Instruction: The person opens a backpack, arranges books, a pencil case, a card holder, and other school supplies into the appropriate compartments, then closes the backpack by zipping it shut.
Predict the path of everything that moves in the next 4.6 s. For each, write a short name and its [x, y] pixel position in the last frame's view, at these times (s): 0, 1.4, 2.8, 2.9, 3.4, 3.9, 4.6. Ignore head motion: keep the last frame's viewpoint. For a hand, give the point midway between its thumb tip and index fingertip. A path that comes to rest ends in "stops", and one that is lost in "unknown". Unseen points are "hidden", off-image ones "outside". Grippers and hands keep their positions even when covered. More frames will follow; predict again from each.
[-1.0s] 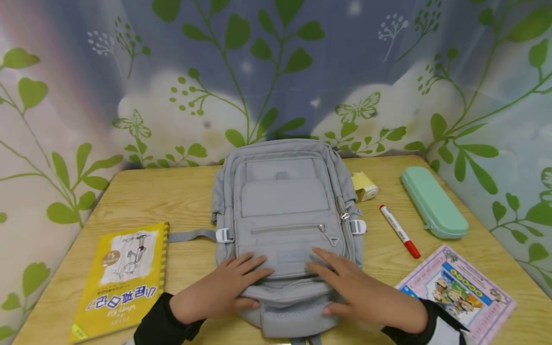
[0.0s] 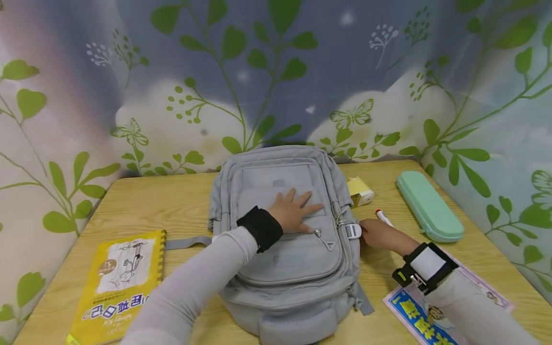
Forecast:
left hand: [315, 215] [314, 219] [356, 274] [355, 275] [354, 282] [345, 276] [311, 298]
right hand: [353, 230] [354, 289] [360, 265] [361, 260] [339, 241] [336, 235] [338, 227]

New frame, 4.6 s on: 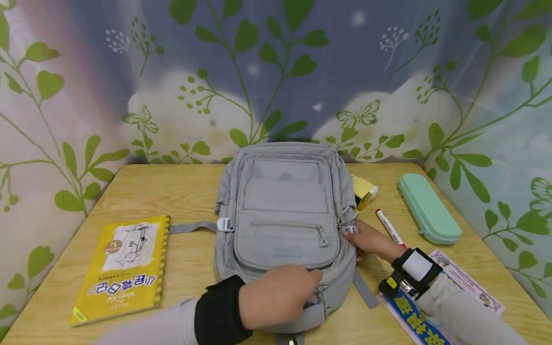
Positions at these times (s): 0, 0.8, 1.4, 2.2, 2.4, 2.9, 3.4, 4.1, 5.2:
left hand: [310, 288] [274, 295] [273, 295] [204, 247] [205, 235] [202, 241] [198, 240] [197, 239] [206, 263]

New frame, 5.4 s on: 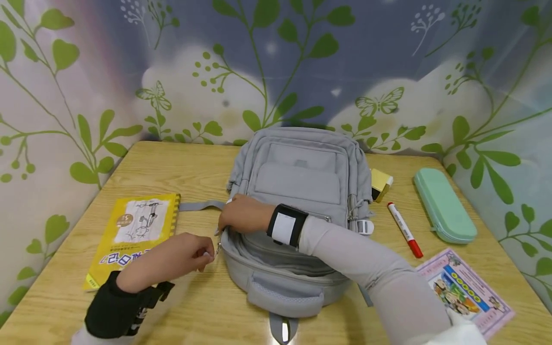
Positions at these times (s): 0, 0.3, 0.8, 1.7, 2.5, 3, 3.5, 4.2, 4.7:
left hand: [218, 255] [238, 281] [276, 299] [267, 271] [264, 267] [264, 268] [266, 267] [250, 233] [179, 236]
right hand: [226, 228] [227, 226] [229, 231] [279, 295] [330, 283] [376, 248] unknown

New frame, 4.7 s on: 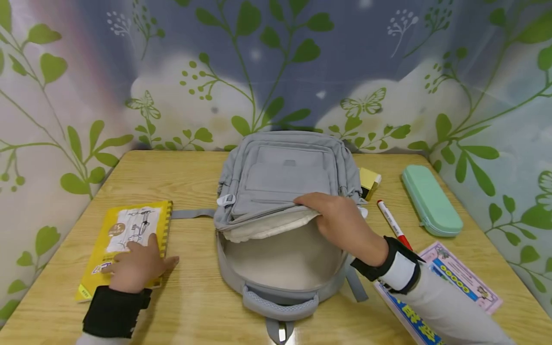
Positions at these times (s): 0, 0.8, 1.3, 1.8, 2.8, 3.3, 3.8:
gray backpack: [286, 220] [290, 220] [290, 219] [288, 210] stops
yellow book: [127, 246] [125, 213] [168, 241] [229, 282] [300, 233] [301, 226] [293, 242]
left hand: [172, 242] [132, 227] unknown
right hand: [307, 203] [313, 207] [312, 194] [313, 180] [310, 189] [318, 192] [317, 197]

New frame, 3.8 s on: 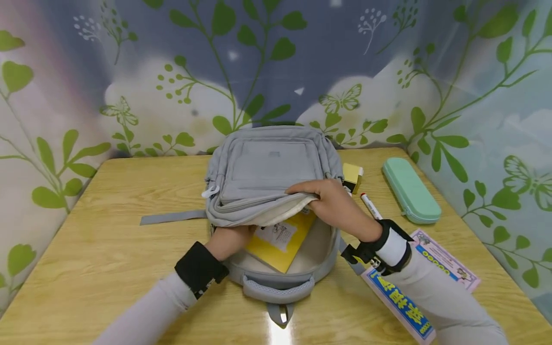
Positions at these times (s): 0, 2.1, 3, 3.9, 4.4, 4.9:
yellow book: [279, 241] [269, 249] stops
pink illustrated book: [419, 279] hidden hidden [263, 256] [270, 233] [257, 227]
left hand: [261, 209] [262, 231] [267, 217] [266, 202] [269, 211] [265, 211]

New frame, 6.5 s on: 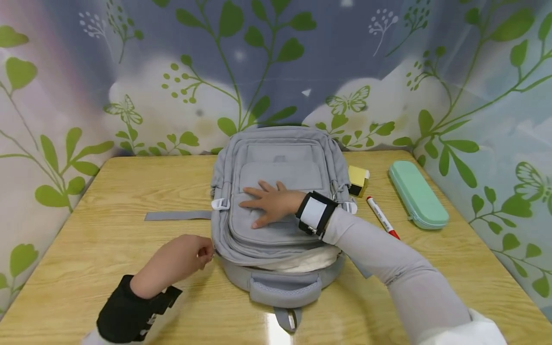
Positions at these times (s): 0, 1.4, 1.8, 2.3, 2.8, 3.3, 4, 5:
left hand: [215, 256] [276, 284] [282, 261] [280, 268] [278, 270] [281, 270] [307, 188] unknown

